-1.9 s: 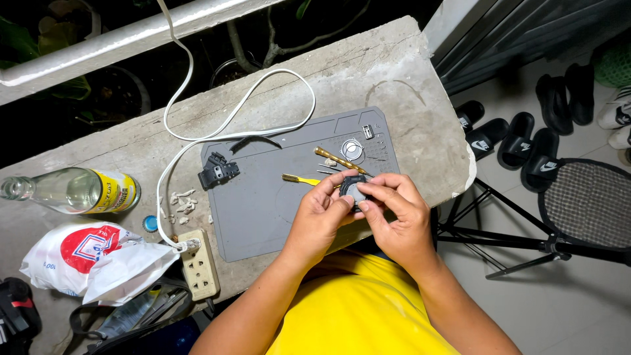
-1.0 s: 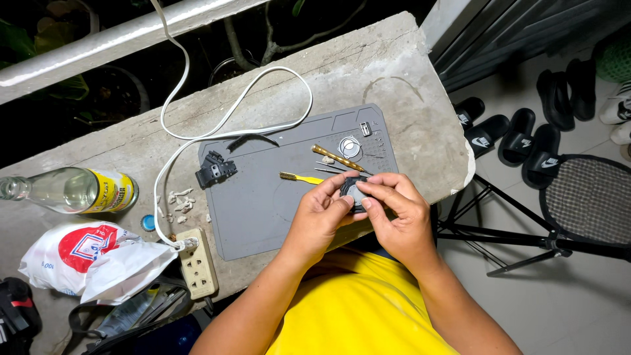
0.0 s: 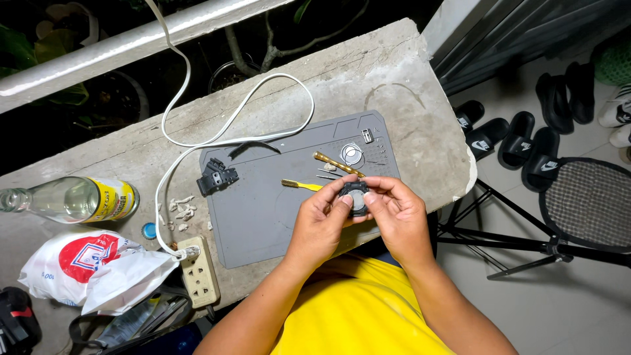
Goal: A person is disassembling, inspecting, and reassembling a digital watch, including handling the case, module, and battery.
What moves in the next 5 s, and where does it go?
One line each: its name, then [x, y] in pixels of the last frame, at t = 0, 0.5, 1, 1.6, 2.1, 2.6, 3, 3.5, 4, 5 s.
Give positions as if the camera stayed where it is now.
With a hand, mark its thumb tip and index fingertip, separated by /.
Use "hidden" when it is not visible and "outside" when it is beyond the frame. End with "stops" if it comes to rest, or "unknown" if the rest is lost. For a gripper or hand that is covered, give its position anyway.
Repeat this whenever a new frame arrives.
black digital watch case: [356, 198] [355, 198] [356, 197] [356, 199] [354, 200] [351, 201] [347, 202] [337, 202] [357, 197] [342, 123]
left hand: [350, 198]/[354, 175] [351, 199]/[354, 174] [351, 198]/[352, 173] [352, 200]/[353, 175] [350, 202]/[351, 176] [347, 203]/[349, 179] [331, 197]/[346, 179] [333, 209]/[336, 182] [347, 202]/[349, 179] [324, 196]/[326, 174]
right hand: [366, 194]/[364, 178] [367, 195]/[366, 177] [367, 197]/[367, 177] [365, 197]/[365, 179] [364, 199]/[364, 180] [362, 200]/[361, 181] [364, 201]/[362, 183] [358, 213]/[361, 191] [356, 215]/[373, 182] [340, 141]/[351, 105]

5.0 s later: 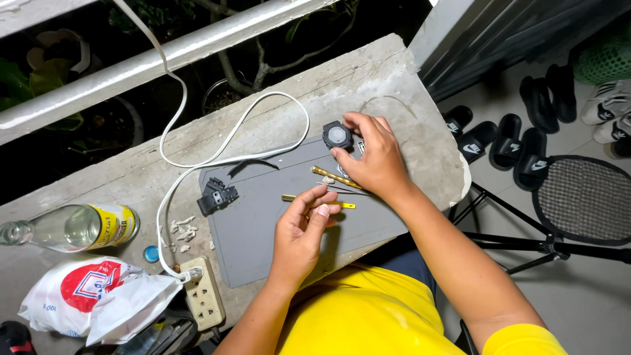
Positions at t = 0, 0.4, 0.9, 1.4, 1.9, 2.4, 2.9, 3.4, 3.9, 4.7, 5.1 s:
thin black rubber gasket ring: [350, 168] [350, 168] [350, 168] [350, 168] [349, 171] [350, 180] [351, 193] [352, 211] [345, 213] [350, 229] [356, 223]
left hand: [325, 209]/[325, 187] [321, 206]/[324, 189] [325, 206]/[328, 189] [324, 201]/[327, 186] [329, 206]/[333, 192] [338, 193]/[342, 178] [345, 195]/[351, 194] [346, 202]/[352, 205] [338, 207]/[344, 202] [340, 220]/[340, 222] [352, 218]/[351, 222]
right hand: [337, 153]/[346, 118] [358, 145]/[356, 135] [357, 165]/[361, 165] [365, 166]/[369, 168] [365, 168]/[370, 168] [375, 177]/[377, 179] [379, 193]/[378, 186] [359, 205]/[359, 208] [355, 208]/[357, 212] [359, 223]/[361, 225] [359, 218]/[359, 221]

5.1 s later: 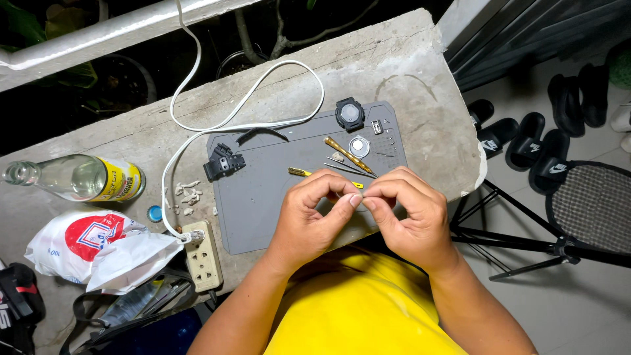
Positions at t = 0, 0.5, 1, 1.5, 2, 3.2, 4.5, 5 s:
thin black rubber gasket ring: [362, 198] [370, 200] [368, 199] [371, 202] [374, 196] [364, 203] stops
left hand: [358, 195]/[356, 199] [355, 193]/[354, 200] [354, 188]/[357, 194] [358, 197]/[362, 195] [341, 186]/[349, 194] [352, 193]/[355, 196] [358, 197]/[356, 203] [358, 195]/[351, 207]
right hand: [365, 195]/[365, 198] [389, 189]/[387, 199] [393, 185]/[381, 179] [382, 195]/[380, 196] [388, 196]/[387, 196] [369, 203]/[374, 208] [374, 198]/[372, 190] [375, 193]/[372, 195]

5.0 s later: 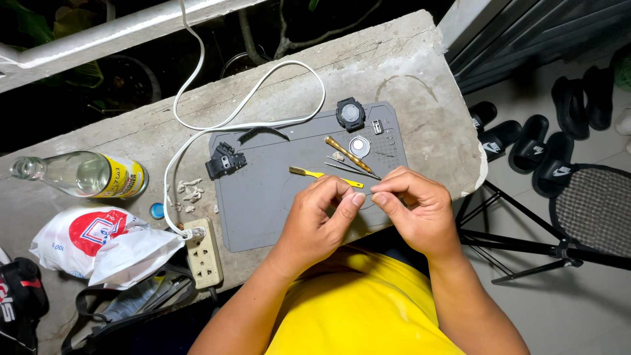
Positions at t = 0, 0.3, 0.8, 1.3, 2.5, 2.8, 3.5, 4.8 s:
thin black rubber gasket ring: [367, 199] [365, 196] [366, 199] [360, 196] [362, 191] [378, 177] [371, 181] [364, 195]
left hand: [358, 193]/[351, 205] [353, 190]/[353, 194] [357, 192]/[350, 199] [346, 186]/[344, 183] [344, 186]/[343, 177] [338, 181]/[335, 174] [358, 187]/[360, 184] [355, 188]/[360, 188]
right hand: [375, 192]/[372, 193] [374, 192]/[376, 191] [361, 201]/[362, 181] [369, 190]/[371, 196] [377, 183]/[376, 191] [396, 170]/[391, 176] [407, 168]/[396, 174] [370, 200]/[370, 197]

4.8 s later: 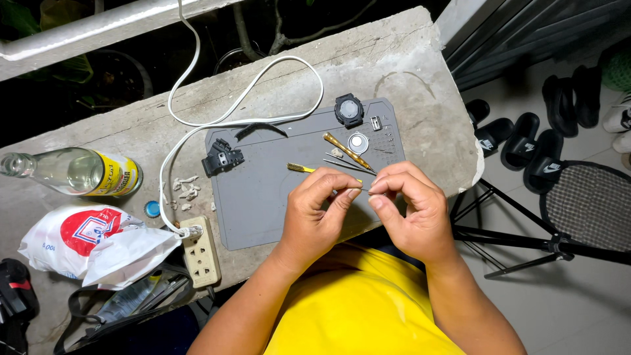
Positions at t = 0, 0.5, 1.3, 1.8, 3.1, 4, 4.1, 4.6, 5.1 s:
thin black rubber gasket ring: [365, 191] [368, 197] [359, 201] [358, 201] [353, 198] [366, 207] [365, 206] stops
left hand: [356, 184]/[361, 184] [365, 194]/[367, 187] [347, 187]/[350, 187] [350, 190]/[352, 189] [343, 187]/[347, 190] [358, 196]/[361, 200] [355, 194]/[360, 198] [352, 190]/[355, 195] [357, 196]/[360, 200]
right hand: [371, 196]/[371, 193] [372, 196]/[368, 197] [407, 187]/[400, 198] [364, 214]/[366, 203] [377, 205]/[379, 208] [372, 202]/[373, 204] [373, 202]/[374, 204] [376, 200]/[375, 199] [370, 203]/[371, 201]

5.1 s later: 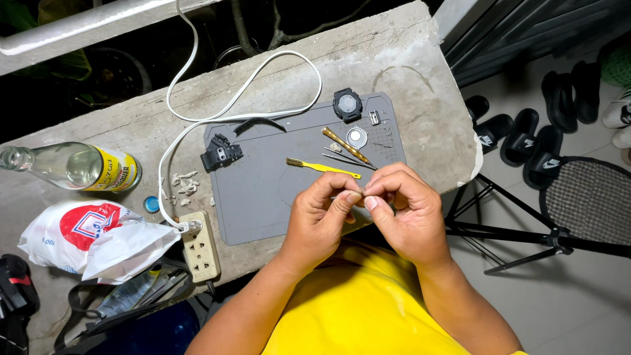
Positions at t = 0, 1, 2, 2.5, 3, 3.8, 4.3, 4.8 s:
black digital watch case: [347, 105] [347, 105] [347, 105] [347, 105] [347, 105] [347, 105] [348, 103] [366, 147]
thin black rubber gasket ring: [362, 194] [359, 200] [369, 206] [371, 204] [370, 197] [373, 118] [373, 108] [380, 140]
left hand: [354, 189]/[357, 193] [349, 186]/[351, 189] [358, 188]/[360, 191] [363, 191]/[365, 195] [360, 188]/[361, 177] [335, 130]/[331, 100] [350, 122]/[342, 79] [375, 171]/[362, 123]
right hand: [367, 195]/[368, 193] [368, 202]/[368, 203] [377, 197]/[370, 199] [380, 194]/[377, 206] [383, 189]/[381, 191] [387, 114]/[385, 110] [384, 103]/[383, 99] [392, 137]/[391, 137]

